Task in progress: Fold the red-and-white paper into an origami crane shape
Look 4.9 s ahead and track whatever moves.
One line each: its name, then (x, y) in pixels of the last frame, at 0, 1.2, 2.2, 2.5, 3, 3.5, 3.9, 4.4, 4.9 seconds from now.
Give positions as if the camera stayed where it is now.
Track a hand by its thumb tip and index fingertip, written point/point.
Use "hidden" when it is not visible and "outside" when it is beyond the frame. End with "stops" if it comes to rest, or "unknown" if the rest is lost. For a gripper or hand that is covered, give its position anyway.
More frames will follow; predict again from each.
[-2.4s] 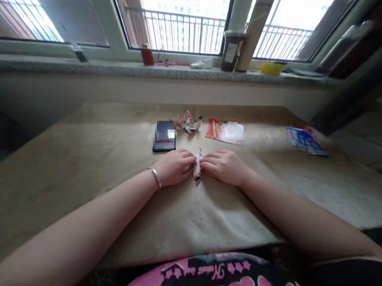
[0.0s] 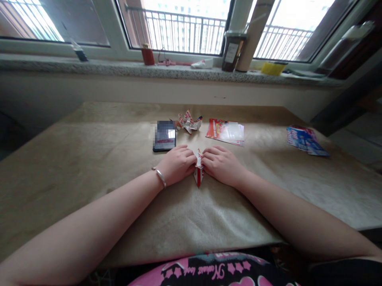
left hand: (195, 166)/(194, 166) (195, 160)/(194, 162) (197, 161)/(197, 158) (196, 161)/(196, 158) (196, 163)/(198, 162) (195, 166)/(198, 167) (192, 165)/(200, 165) (190, 164)/(201, 166) (196, 167)/(197, 166)
right hand: (203, 165)/(203, 166) (202, 160)/(204, 161) (200, 158)/(204, 157) (200, 162)/(201, 161) (202, 163)/(200, 163) (205, 163)/(199, 164) (208, 161)/(200, 165) (211, 161)/(199, 164) (206, 164)/(201, 165)

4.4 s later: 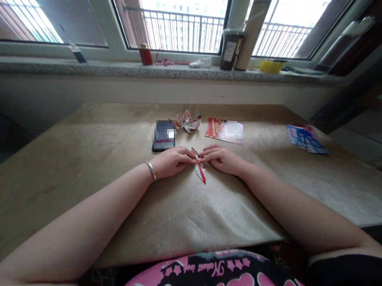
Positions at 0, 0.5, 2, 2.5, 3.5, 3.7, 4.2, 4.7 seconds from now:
left hand: (189, 163)/(200, 165) (195, 166)/(196, 165) (198, 175)/(198, 170) (193, 164)/(198, 167) (193, 166)/(199, 165) (192, 166)/(199, 165) (193, 166)/(199, 166) (196, 170)/(197, 168)
right hand: (210, 160)/(198, 162) (205, 163)/(200, 164) (207, 172)/(203, 170) (209, 163)/(202, 164) (206, 166)/(203, 165) stops

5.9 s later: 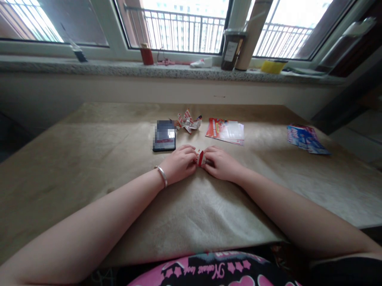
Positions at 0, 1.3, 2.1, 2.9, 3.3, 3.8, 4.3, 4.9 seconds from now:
right hand: (205, 166)/(204, 166) (208, 158)/(209, 160) (205, 156)/(204, 154) (208, 163)/(206, 165) (209, 164)/(205, 166) (208, 162)/(206, 164) (205, 168)/(206, 166) (206, 168)/(205, 168)

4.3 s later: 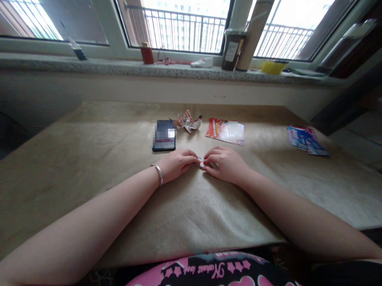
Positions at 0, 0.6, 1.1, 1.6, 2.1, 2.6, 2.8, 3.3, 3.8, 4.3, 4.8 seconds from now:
left hand: (193, 163)/(201, 164) (197, 168)/(196, 167) (198, 165)/(195, 165) (198, 161)/(196, 163) (198, 163)/(198, 161) (197, 167)/(196, 167) (198, 166)/(196, 167) (198, 166)/(193, 167) (198, 165)/(194, 167) (192, 164)/(200, 168) (197, 168)/(198, 169)

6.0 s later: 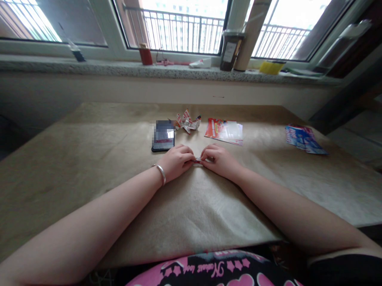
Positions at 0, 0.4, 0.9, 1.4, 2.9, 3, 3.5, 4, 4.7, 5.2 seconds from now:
red-and-white folded paper: (198, 160) (198, 161) (198, 162) (198, 162) (200, 160) (199, 158) (197, 153) (198, 151) (197, 155) (195, 161)

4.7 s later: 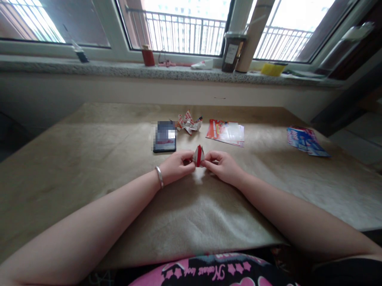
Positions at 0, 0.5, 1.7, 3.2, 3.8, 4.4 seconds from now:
red-and-white folded paper: (199, 156) (196, 162) (198, 171) (197, 169) (197, 162) (196, 159)
left hand: (198, 164)/(200, 166) (200, 162)/(192, 167) (202, 173)/(196, 177) (202, 169)/(195, 173) (203, 165)/(196, 170) (201, 160)/(197, 166)

